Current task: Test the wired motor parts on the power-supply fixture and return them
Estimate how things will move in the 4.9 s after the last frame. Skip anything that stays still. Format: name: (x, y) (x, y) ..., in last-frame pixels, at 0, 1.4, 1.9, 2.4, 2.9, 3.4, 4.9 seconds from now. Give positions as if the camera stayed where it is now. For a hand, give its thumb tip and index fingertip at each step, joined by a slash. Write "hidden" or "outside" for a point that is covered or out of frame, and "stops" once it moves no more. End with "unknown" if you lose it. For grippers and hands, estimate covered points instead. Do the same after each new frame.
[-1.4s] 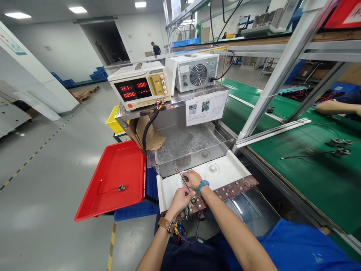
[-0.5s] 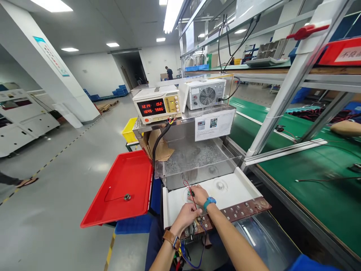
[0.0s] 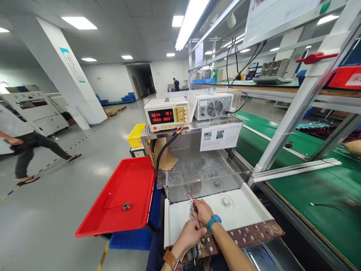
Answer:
small round motor with red-black wire: (195, 209) outside hidden hidden hidden hidden hidden
small round motor with red-black wire: hidden hidden hidden (308, 242) (200, 204) (191, 207) (195, 207)
left hand: (207, 230)/(199, 233) (263, 217)/(255, 214) unknown
right hand: (193, 213)/(193, 208) outside unknown

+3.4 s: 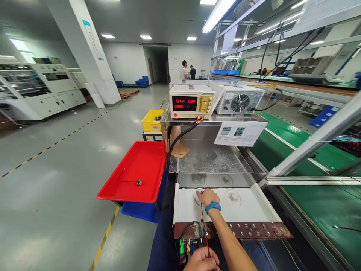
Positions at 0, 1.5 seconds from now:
left hand: (216, 257)/(215, 262) (212, 211)/(208, 218)
right hand: (197, 192)/(203, 195) (201, 198)/(201, 193)

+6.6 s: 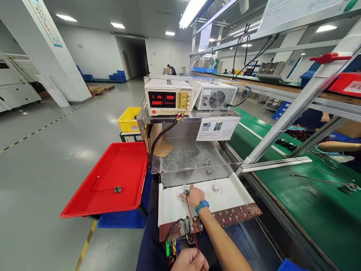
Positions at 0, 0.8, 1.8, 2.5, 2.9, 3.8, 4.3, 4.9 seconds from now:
small round motor with red-black wire: (186, 192) (188, 193) (187, 193) (188, 189) (256, 185) outside hidden hidden
right hand: (181, 193)/(190, 190) (184, 196)/(187, 191) (185, 196)/(187, 190) (186, 193)/(188, 188) (250, 181)/(253, 183) outside unknown

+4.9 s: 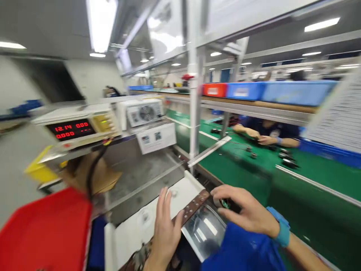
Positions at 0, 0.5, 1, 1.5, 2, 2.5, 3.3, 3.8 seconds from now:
small round motor with red-black wire: (222, 202) (135, 217) (131, 218) (131, 219) (135, 217) (138, 217) stops
left hand: (176, 208)/(170, 192) (93, 260)/(97, 265) (113, 270)/outside (123, 266)/(129, 267) (126, 245)/(135, 247) (141, 228)/(144, 232) (149, 231)/(150, 237) (147, 234)/(149, 238)
right hand: (222, 210)/(216, 199) (146, 219)/(138, 223) (141, 221)/(132, 223) (143, 213)/(139, 214) (143, 221)/(140, 217) stops

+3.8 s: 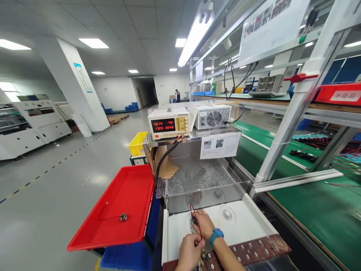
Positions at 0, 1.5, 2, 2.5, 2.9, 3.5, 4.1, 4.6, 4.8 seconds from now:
small round motor with red-black wire: (195, 220) outside outside outside hidden hidden hidden hidden hidden
small round motor with red-black wire: hidden hidden hidden outside (233, 220) (190, 218) (195, 219) stops
right hand: (194, 225)/(192, 218) outside unknown

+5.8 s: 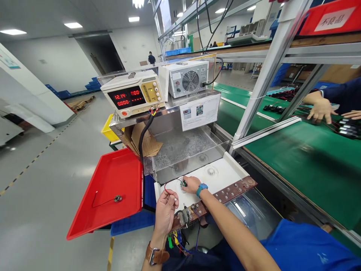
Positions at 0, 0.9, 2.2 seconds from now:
left hand: (175, 193)/(173, 194) (195, 197)/(191, 201) (192, 199)/(190, 201)

